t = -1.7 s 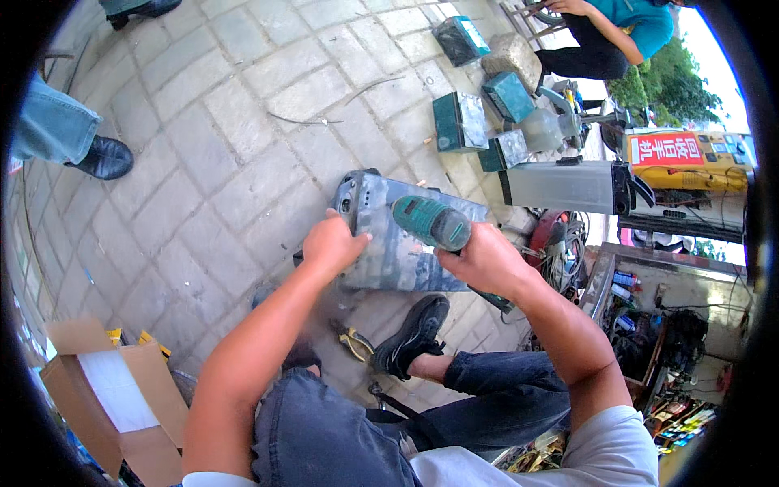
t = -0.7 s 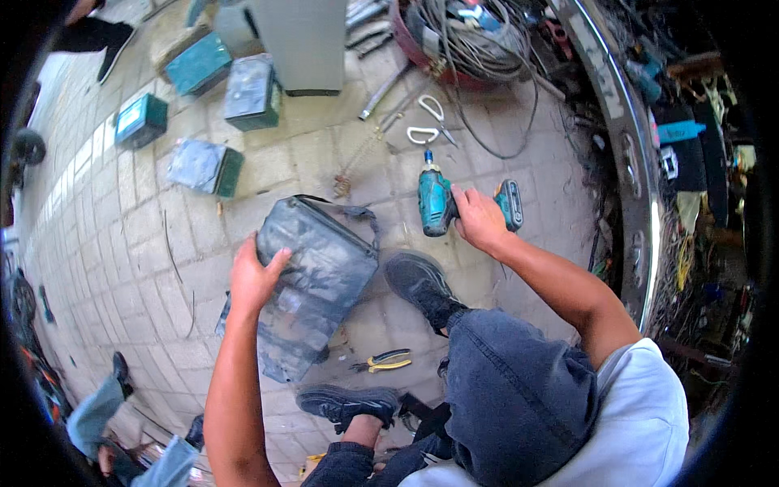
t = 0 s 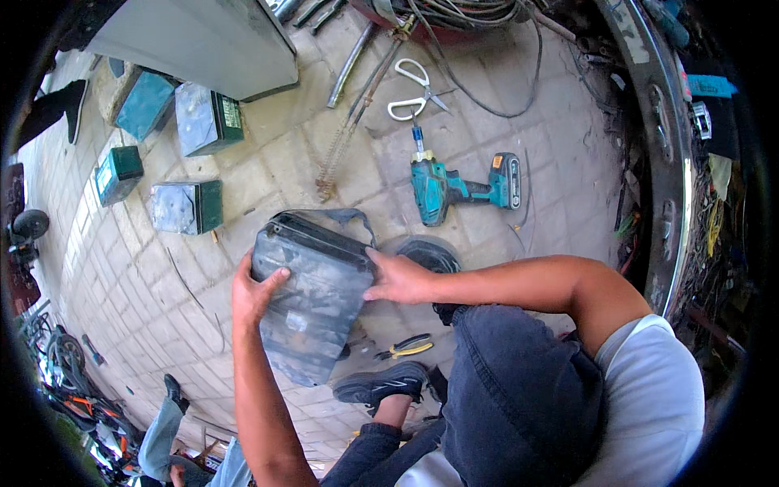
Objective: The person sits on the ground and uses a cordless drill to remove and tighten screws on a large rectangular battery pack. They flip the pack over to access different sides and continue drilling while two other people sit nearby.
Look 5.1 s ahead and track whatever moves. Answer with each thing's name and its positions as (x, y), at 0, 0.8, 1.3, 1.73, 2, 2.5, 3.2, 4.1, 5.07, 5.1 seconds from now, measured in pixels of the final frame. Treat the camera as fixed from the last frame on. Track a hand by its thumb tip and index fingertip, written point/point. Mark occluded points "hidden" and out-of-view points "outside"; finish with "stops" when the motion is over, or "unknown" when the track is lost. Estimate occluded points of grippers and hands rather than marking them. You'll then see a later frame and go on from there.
left hand: (288, 272)/(268, 250) (287, 249)/(261, 227) (299, 246)/(271, 232) (309, 234)/(276, 219) (306, 231)/(283, 214) (304, 234)/(264, 230) (349, 293)/(307, 262) (342, 296)/(299, 264) stops
right hand: (365, 296)/(365, 251) (370, 296)/(368, 256) (370, 294)/(370, 256) (375, 283)/(376, 249) (371, 284)/(372, 243) (370, 279)/(372, 238) (373, 285)/(374, 248) (383, 238)/(381, 236) (362, 246)/(359, 244) (362, 247)/(360, 245)

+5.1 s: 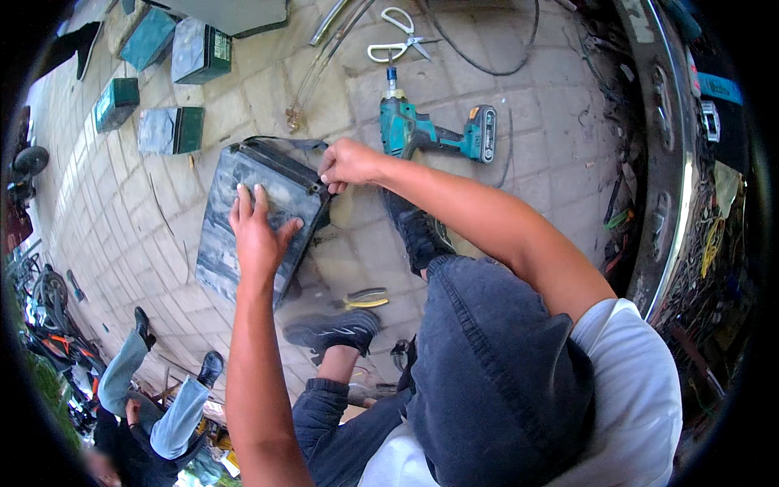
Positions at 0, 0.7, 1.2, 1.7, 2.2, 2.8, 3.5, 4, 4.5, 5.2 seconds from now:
left hand: (294, 226)/(257, 188) (295, 226)/(259, 188) (296, 225)/(259, 187) (297, 225)/(259, 187) (297, 222)/(260, 184) (279, 220)/(254, 184) (330, 309)/(311, 306) (396, 363)/(380, 357) (374, 338)/(372, 335) (355, 278)/(352, 273)
right hand: (322, 181)/(322, 180) (321, 183)/(327, 184) (322, 184)/(329, 186) (321, 182)/(330, 184) (322, 180)/(322, 184) (317, 193)/(328, 189) (335, 170)/(348, 165) (322, 164)/(336, 162) (331, 170)/(339, 167) (323, 198)/(329, 183)

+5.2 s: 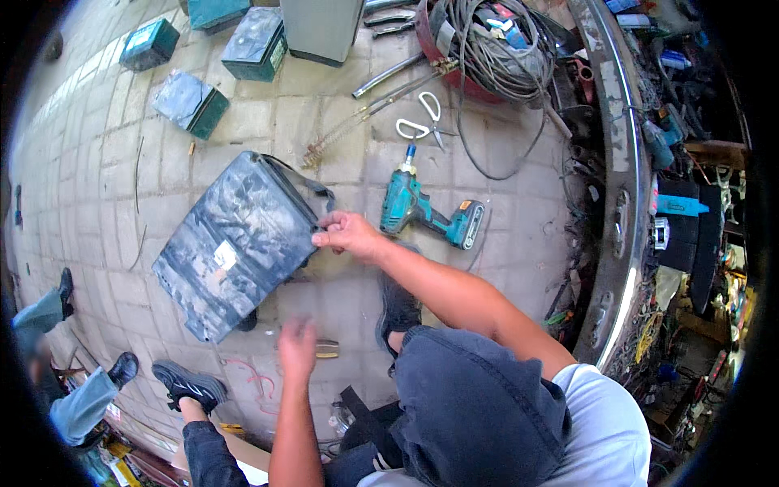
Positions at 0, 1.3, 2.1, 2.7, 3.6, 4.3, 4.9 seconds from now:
large dusty grey battery pack: (240, 246) (240, 246) (240, 246) (242, 240) (252, 232) (239, 241) (239, 241)
left hand: (313, 324)/(308, 318) (436, 376)/(430, 389) (255, 355)/(251, 359) (210, 314)/(212, 306) (223, 311)/(224, 310) (118, 254)/(121, 258) (105, 264)/(98, 265)
right hand: (313, 236)/(318, 226) (331, 218)/(339, 217) (332, 214)/(342, 214) (352, 200)/(349, 205) (356, 198)/(355, 208) (344, 220)/(345, 217) (344, 236)/(348, 227)

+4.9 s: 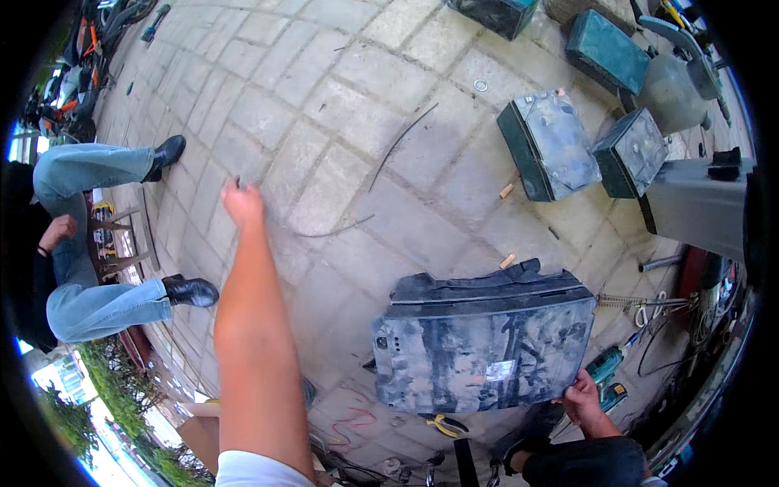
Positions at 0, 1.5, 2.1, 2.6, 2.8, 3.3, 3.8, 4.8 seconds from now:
teal cordless drill: (606, 370) (606, 370) (606, 370) (606, 370) (606, 370) (606, 370) (610, 377) (583, 342)
left hand: (250, 182)/(239, 175) (553, 387)/(557, 375) (552, 373)/(562, 366) (554, 369)/(555, 365) (553, 366)/(552, 362) (558, 355)/(555, 349) (615, 389)/(610, 370) (600, 349)/(583, 346)
right hand: (570, 389)/(564, 370) (556, 372)/(546, 348) (549, 366)/(537, 350) (550, 363)/(549, 364) (552, 364)/(556, 366) (552, 363)/(556, 363) (552, 358)/(544, 367) (529, 341)/(521, 335)

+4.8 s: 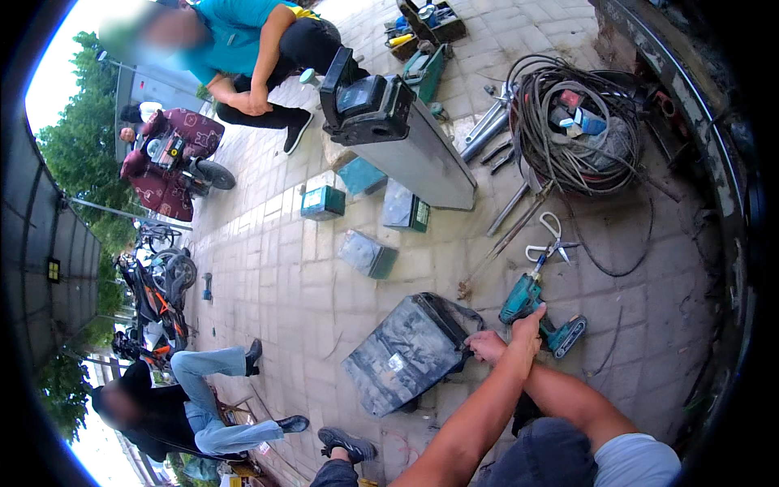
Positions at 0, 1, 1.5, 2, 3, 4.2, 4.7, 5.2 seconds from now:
teal cordless drill: (533, 312) (375, 397) (394, 394) (401, 392) (405, 382) (407, 383) (413, 383) (429, 375)
left hand: (544, 304)/(537, 315) (394, 403)/(384, 396) (409, 406)/(403, 396) (415, 403)/(411, 394) (416, 397)/(414, 390) (419, 397)/(416, 388) (424, 397)/(421, 387) (436, 390)/(433, 374)
right hand: (470, 345)/(464, 345) (469, 343)/(462, 345) (468, 345)/(463, 347) (469, 345)/(461, 347) (465, 346)/(475, 345) (466, 344)/(460, 347) (468, 343)/(462, 347) (478, 397)/(488, 387)

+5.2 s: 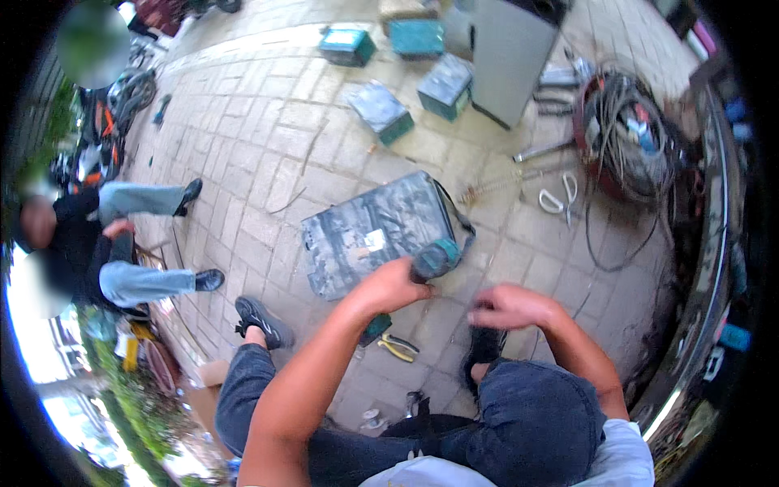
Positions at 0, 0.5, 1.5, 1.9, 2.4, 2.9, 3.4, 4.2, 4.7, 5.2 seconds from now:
teal cordless drill: (420, 270) (276, 199) (273, 138) (343, 129) (481, 146) (538, 245) (545, 205) (513, 268) stops
left hand: (428, 290)/(424, 271) (255, 169)/(273, 169) (248, 188)/(253, 181) (252, 209)/(246, 206) (277, 173)/(279, 171) (426, 157)/(424, 154) (422, 159)/(421, 164) (427, 170)/(428, 174) (431, 183)/(428, 181) (426, 181)/(427, 184)
right hand: (474, 314)/(478, 307) (293, 401)/(315, 372) (269, 155)/(277, 150) (336, 155)/(353, 140) (461, 176)/(474, 156) (533, 217)/(545, 198) (527, 222)/(529, 195) (525, 276)/(520, 250) (522, 275)/(518, 248) (522, 270)/(518, 249)

